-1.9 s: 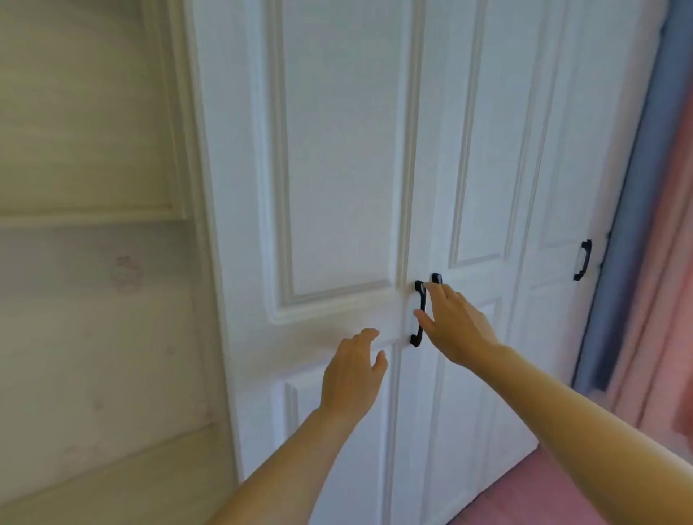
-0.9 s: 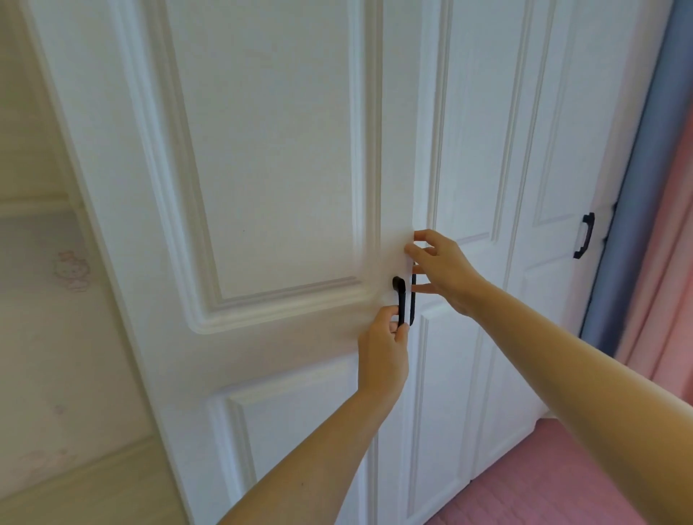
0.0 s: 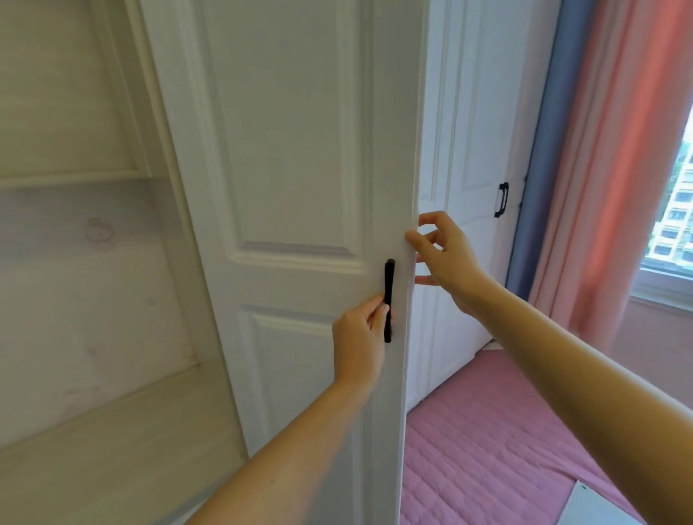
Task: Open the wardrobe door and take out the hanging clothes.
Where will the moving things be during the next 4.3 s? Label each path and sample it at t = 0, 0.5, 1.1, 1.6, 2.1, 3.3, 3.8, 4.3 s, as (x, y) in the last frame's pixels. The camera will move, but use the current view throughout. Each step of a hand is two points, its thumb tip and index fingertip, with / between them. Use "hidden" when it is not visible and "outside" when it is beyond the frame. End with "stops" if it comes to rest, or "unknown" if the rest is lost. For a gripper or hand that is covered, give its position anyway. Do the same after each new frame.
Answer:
white wardrobe door with black handle: (303, 238) (273, 290) (227, 322) (214, 324) (237, 324) (116, 231) stops
camouflage jacket and white shirt on hangers: hidden hidden (281, 403) (281, 403) (281, 403) (264, 360) (258, 356) (282, 320)
left hand: (382, 304)/(394, 305) (361, 386)/(320, 342) (268, 434)/(226, 384) (251, 431)/(209, 396) (298, 412)/(290, 364) (256, 272)/(249, 258) (244, 271)/(238, 266) (262, 244)/(250, 243)
right hand: (411, 228)/(413, 224) (353, 284)/(348, 249) (236, 345)/(234, 248) (221, 352)/(219, 275) (344, 318)/(328, 291) (277, 245)/(267, 242) (257, 256)/(242, 251) (283, 246)/(280, 232)

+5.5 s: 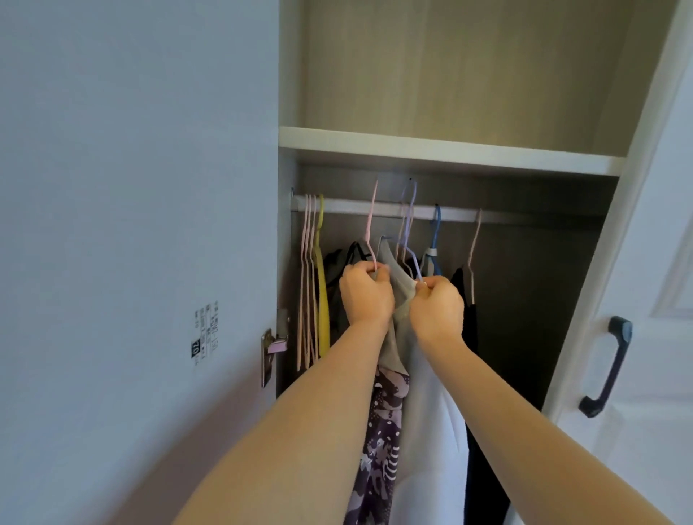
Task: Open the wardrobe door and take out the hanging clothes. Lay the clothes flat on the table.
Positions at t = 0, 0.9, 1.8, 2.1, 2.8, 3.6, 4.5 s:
camouflage jacket and white shirt on hangers: (401, 406) outside hidden hidden hidden hidden hidden
left hand: (384, 264)/(384, 267) (500, 470)/(501, 467) unknown
right hand: (424, 281)/(417, 285) outside unknown

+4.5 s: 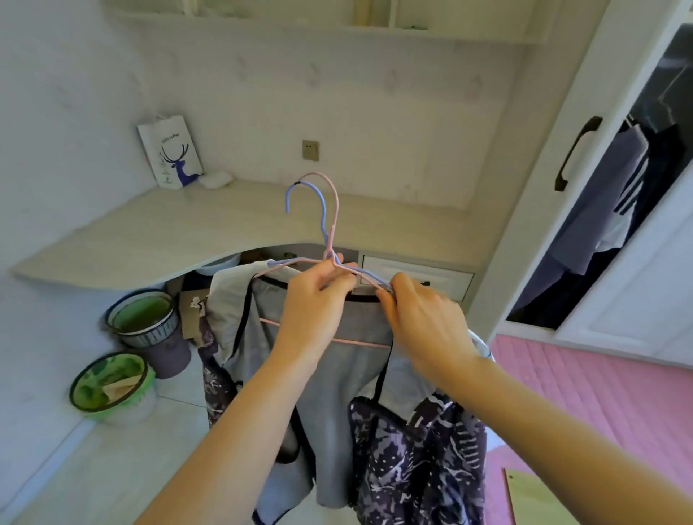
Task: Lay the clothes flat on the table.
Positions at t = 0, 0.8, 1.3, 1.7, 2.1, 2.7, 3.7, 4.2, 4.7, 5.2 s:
camouflage jacket and white shirt on hangers: (346, 395) (214, 254) (212, 196) (205, 176) (175, 158) (118, 139) (155, 182) (164, 206) stops
left hand: (350, 274)/(366, 266) (196, 200)/(195, 202) (180, 163)/(178, 167) (166, 150)/(153, 135) (133, 143)/(122, 137) (73, 105)/(68, 109) (124, 170)/(120, 176) (133, 200)/(130, 206) (129, 213)/(119, 212) (148, 199)/(144, 199)
right hand: (378, 288)/(400, 302) (271, 208)/(286, 224) (245, 169)/(259, 175) (225, 148)/(237, 152) (202, 121)/(213, 130) (150, 97)/(168, 106) (172, 161)/(183, 163) (178, 187)/(187, 192) (194, 201)/(194, 197) (195, 198)/(197, 198)

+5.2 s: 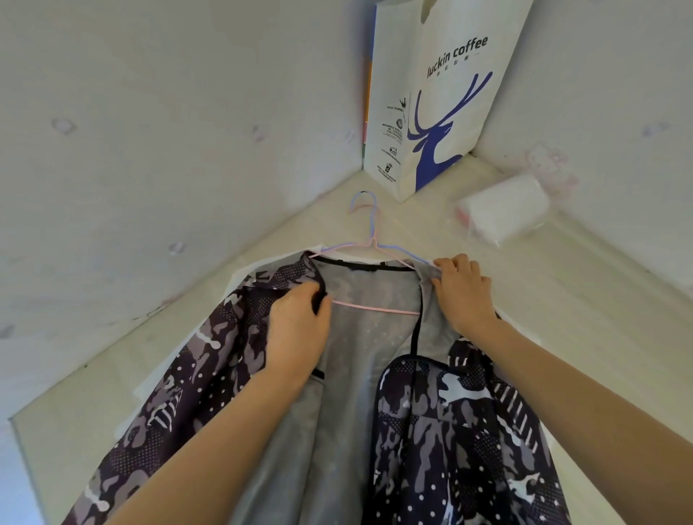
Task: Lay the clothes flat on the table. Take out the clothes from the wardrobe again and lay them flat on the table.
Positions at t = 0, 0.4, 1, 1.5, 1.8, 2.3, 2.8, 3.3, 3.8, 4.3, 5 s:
camouflage jacket and white shirt on hangers: (352, 390) (356, 373) (357, 337) (358, 366) (347, 423) outside outside outside outside hidden hidden
left hand: (324, 294)/(314, 309) (328, 309)/(313, 278) (332, 265)/(322, 237) (331, 282)/(323, 253) (330, 356)/(325, 317) outside/(315, 515) outside unknown
right hand: (436, 275)/(440, 262) (439, 272)/(441, 270) (434, 236)/(436, 234) (437, 270)/(440, 244) (419, 344)/(429, 308) outside outside unknown

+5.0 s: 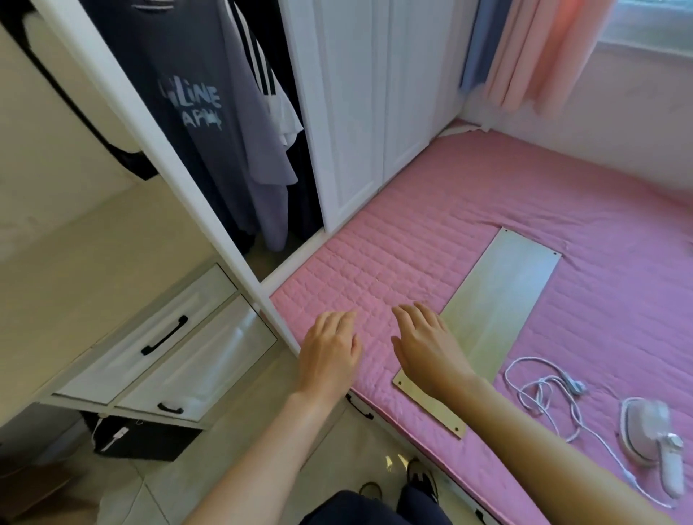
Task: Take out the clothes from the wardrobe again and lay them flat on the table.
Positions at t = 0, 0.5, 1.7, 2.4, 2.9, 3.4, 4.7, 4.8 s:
gray printed T-shirt and striped white T-shirt on hangers: (211, 114) (211, 114) (228, 63) (224, 65) (206, 65) (199, 42) (347, 106) (364, 121)
left hand: (358, 335)/(354, 312) (347, 248)/(336, 228) outside outside outside outside outside/(299, 5) (296, 4)/(309, 5)
right hand: (394, 337)/(397, 309) (392, 243)/(386, 222) outside outside outside outside outside/(334, 3) (357, 9)/(345, 12)

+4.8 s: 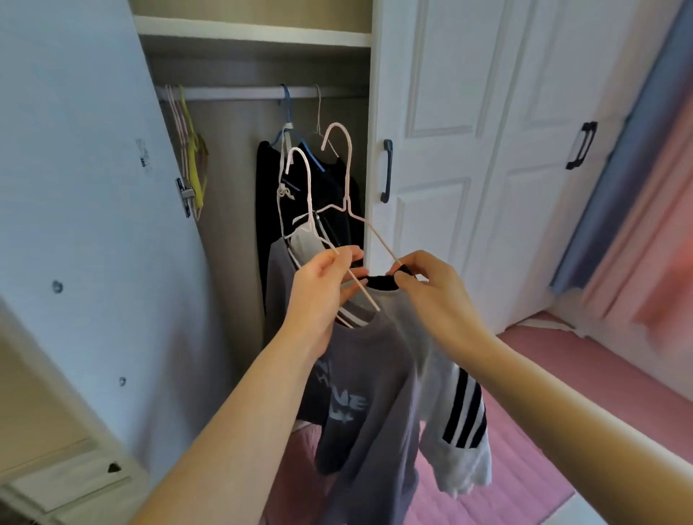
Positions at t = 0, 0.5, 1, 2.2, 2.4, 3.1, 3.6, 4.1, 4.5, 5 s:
gray printed T-shirt and striped white T-shirt on hangers: (368, 390) outside outside hidden hidden hidden hidden hidden hidden hidden
left hand: (346, 253)/(360, 252) (408, 371)/(415, 356) outside/(428, 493) unknown
right hand: (402, 272)/(388, 272) (461, 436)/(440, 450) outside unknown

